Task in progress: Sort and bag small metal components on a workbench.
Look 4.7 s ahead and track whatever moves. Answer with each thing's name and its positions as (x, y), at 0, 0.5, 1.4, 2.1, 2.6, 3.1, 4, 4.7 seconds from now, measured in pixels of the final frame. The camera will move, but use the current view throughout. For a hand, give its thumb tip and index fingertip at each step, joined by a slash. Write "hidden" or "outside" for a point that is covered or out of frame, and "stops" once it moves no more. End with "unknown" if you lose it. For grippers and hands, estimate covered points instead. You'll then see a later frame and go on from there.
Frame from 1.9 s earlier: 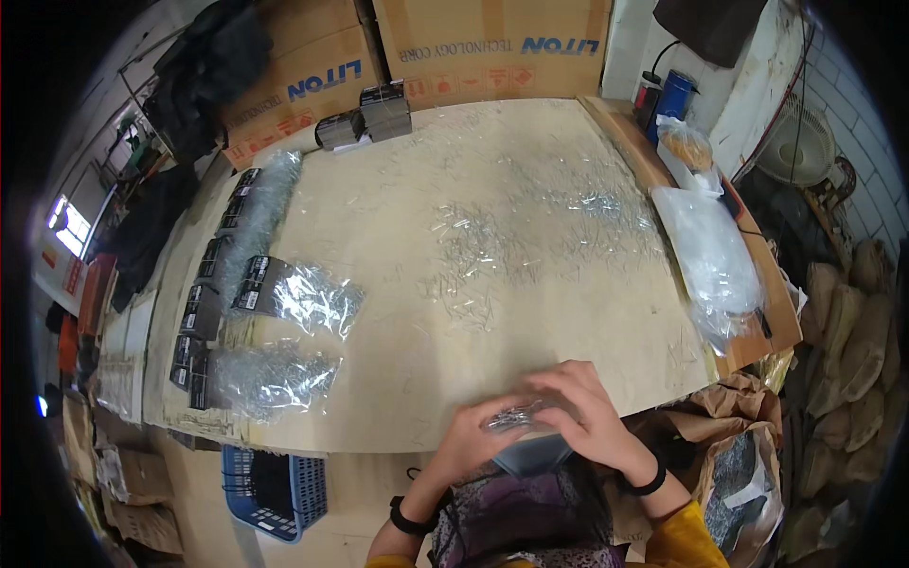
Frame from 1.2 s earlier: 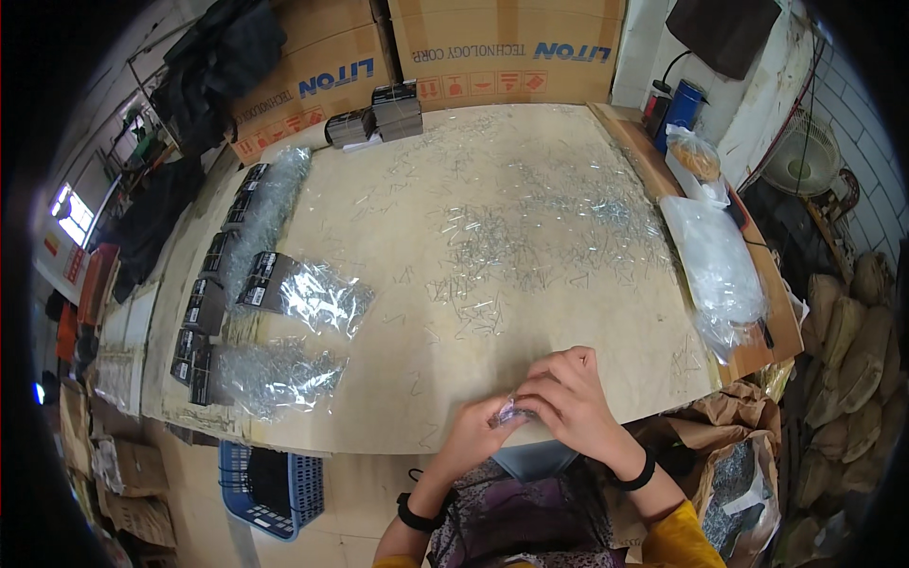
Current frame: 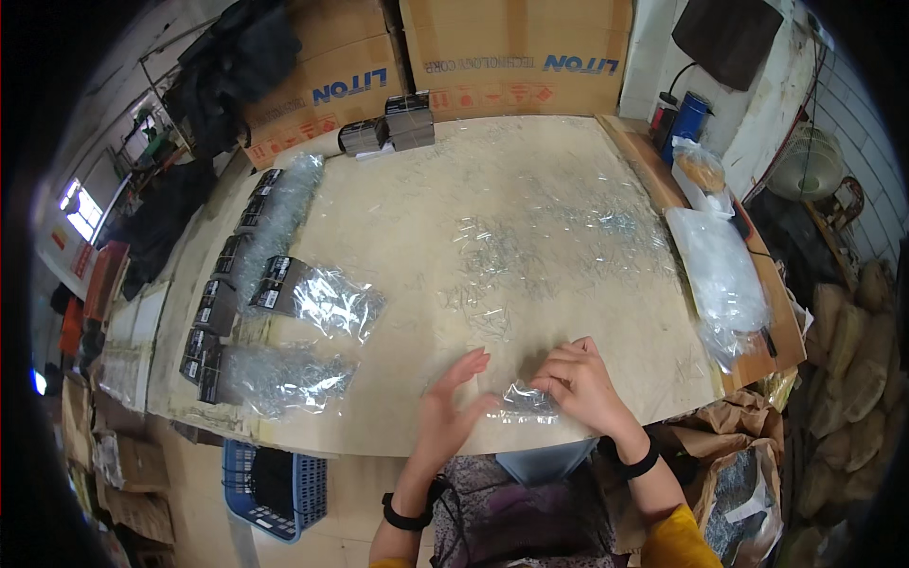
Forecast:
small clear plastic bag of metal pins: (524, 405) (364, 311) (359, 304) hidden hidden hidden hidden hidden
small clear plastic bag: hidden hidden hidden hidden (731, 339) (729, 352) (550, 514) (535, 503)
left hand: (476, 377)/(477, 356) (375, 318)/(362, 316) (541, 452)/(536, 391) (477, 453)/(470, 423) (492, 446)/(486, 415) (497, 448)/(491, 416) (537, 498)/(538, 494) (519, 509)/(524, 505)
right hand: (538, 383)/(538, 386) (577, 319)/(574, 277) (723, 352)/(728, 341) (709, 353)/(711, 342) (724, 342)/(727, 337) (720, 364)/(723, 362) (564, 499)/(560, 500) (577, 439)/(596, 413)

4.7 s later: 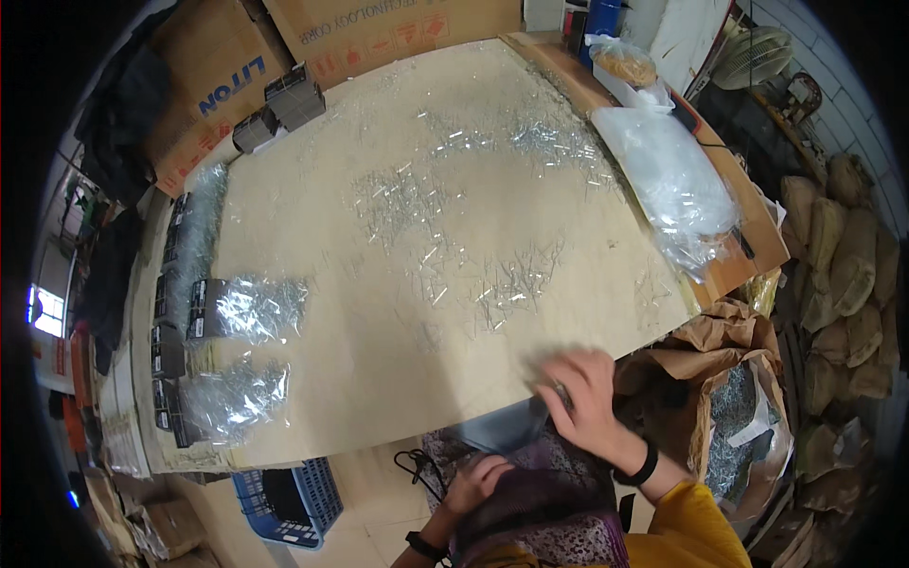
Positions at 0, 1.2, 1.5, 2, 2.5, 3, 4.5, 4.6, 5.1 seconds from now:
small clear plastic bag: (520, 460) (514, 473) (518, 473) (520, 457) (531, 461) (528, 467) (262, 309) stops
left hand: (504, 470)/(508, 464) (521, 472)/(516, 463) (522, 476)/(517, 466) (521, 473)/(517, 464) (520, 474)/(522, 468) (524, 482)/(526, 476) (328, 356)/(290, 317) (373, 392)/(341, 353) (466, 442)/(456, 417)
right hand: (538, 392)/(551, 361) (471, 447)/(476, 380) (475, 443)/(480, 377) (548, 448)/(529, 438) (542, 467)/(536, 443) (542, 478)/(530, 470) (702, 273)/(707, 259) (687, 282)/(689, 272) (687, 292)/(689, 285)

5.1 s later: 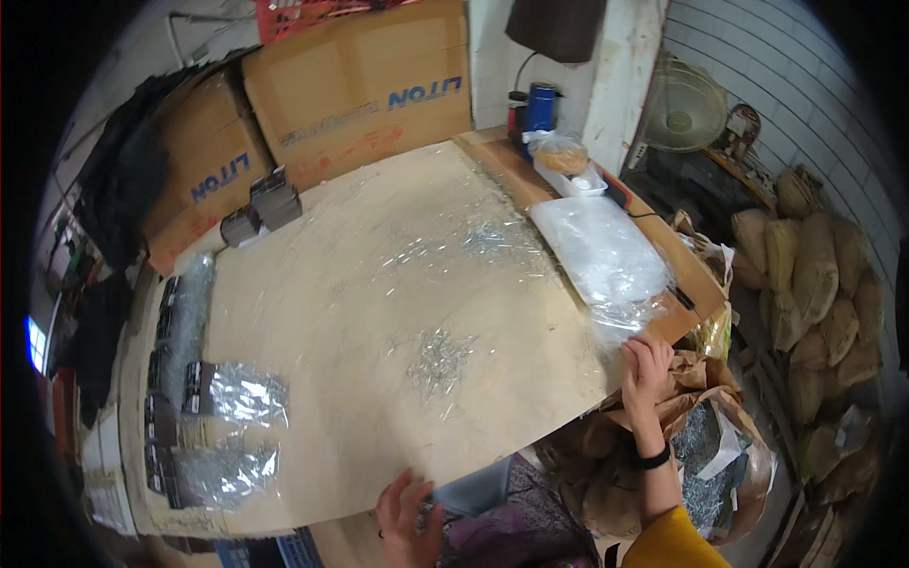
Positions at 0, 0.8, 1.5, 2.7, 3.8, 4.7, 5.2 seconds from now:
small clear plastic bag: (622, 334) (512, 529) (506, 525) (504, 520) (501, 527) (507, 521) (505, 518)
pile of small metal pins: (439, 362) (439, 362) (439, 362) (447, 426) (448, 463) hidden hidden
left hand: (438, 506)/(426, 483) (488, 518)/(488, 514) (483, 538)/(488, 528) (489, 525)/(487, 518) (496, 530)/(490, 523) (493, 526)/(490, 521) (499, 529)/(495, 525)
right hand: (625, 353)/(626, 347) (507, 507)/(509, 507) (507, 484)/(519, 475) (486, 420)/(450, 409) (433, 460)/(425, 431) (502, 447)/(469, 432) (519, 514)/(512, 495)

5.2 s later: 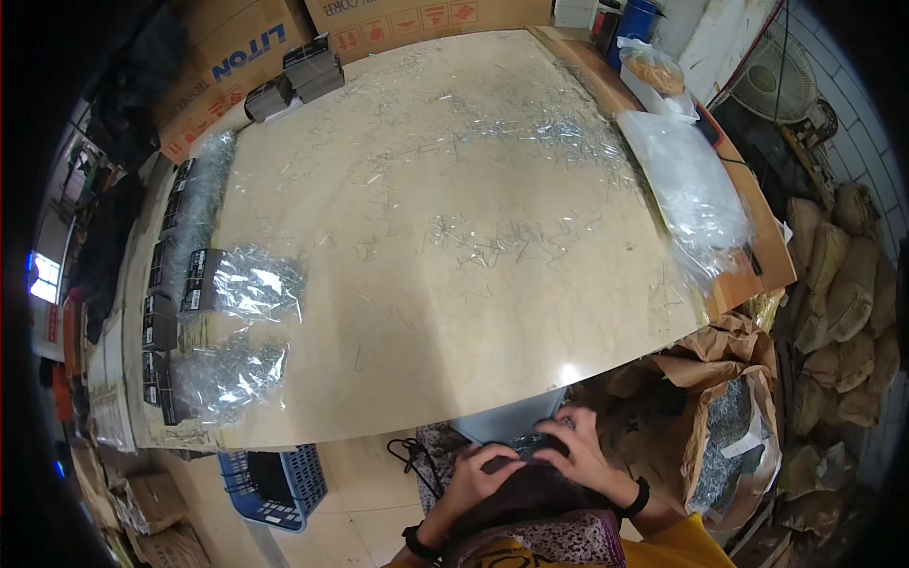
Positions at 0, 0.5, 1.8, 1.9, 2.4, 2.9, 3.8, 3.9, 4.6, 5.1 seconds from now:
small clear plastic bag: (525, 452) (522, 469) (263, 292) (263, 292) hidden hidden hidden hidden hidden hidden
small clear plastic bag: hidden hidden hidden hidden hidden hidden (700, 240) (701, 242) (530, 437) (521, 468)
left hand: (519, 464)/(515, 459) (517, 477)/(516, 471) (461, 302)/(423, 252) (497, 329)/(462, 266) (356, 374)/(303, 353) (377, 373)/(335, 349) (398, 374)/(374, 358) (398, 374)/(374, 358) (516, 457)/(501, 397) (509, 467)/(505, 463)
right hand: (543, 451)/(542, 429) (541, 476)/(525, 469) (707, 242)/(719, 235) (709, 241)/(718, 237) (716, 243)/(721, 234) (712, 239)/(717, 231) (701, 239)/(704, 227) (703, 242)/(706, 231) (542, 429)/(539, 424) (532, 452)/(526, 453)

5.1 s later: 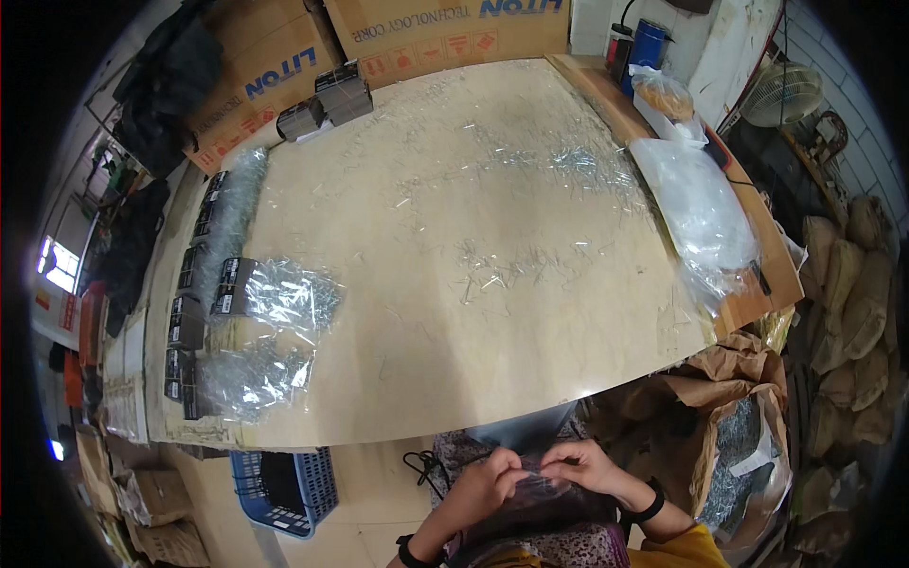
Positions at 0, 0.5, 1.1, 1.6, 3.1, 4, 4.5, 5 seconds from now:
right hand: (544, 464)/(539, 465) (552, 444)/(569, 427) (487, 365)/(479, 322) (576, 372)/(546, 345) (451, 391)/(436, 345) (545, 420)/(535, 391) (812, 531)/outside unknown

